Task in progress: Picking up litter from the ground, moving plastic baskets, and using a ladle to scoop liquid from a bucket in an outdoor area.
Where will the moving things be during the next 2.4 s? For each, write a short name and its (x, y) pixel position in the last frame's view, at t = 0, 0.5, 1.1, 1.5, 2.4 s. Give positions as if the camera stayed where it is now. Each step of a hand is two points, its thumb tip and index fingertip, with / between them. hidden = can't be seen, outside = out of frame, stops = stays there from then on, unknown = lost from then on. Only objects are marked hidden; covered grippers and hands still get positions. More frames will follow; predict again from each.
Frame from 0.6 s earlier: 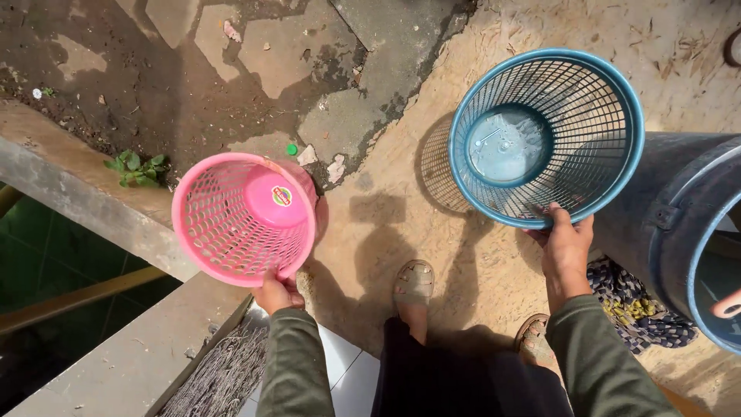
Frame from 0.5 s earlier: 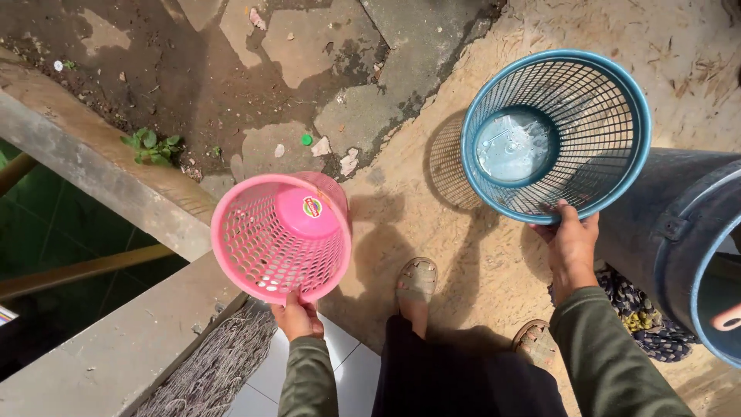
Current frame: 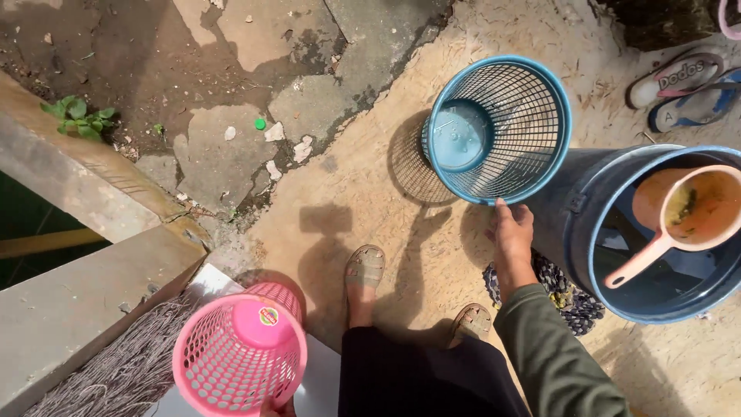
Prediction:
pink plastic basket: (243, 351) (309, 328) (358, 317) stops
large blue bucket: (654, 232) (654, 232) (654, 232) (656, 238) (667, 246)
peach plastic ladle: (692, 213) (692, 213) (692, 213) (692, 213) (722, 243)
left hand: (263, 396)/(239, 386) (326, 330)/(292, 316) (563, 265)/(563, 236) (547, 229)/(519, 207) (565, 231)/(533, 207)
right hand: (498, 199)/(523, 208) (650, 273)/(665, 271) (645, 270)/(637, 267) outside (655, 280)/(658, 290)

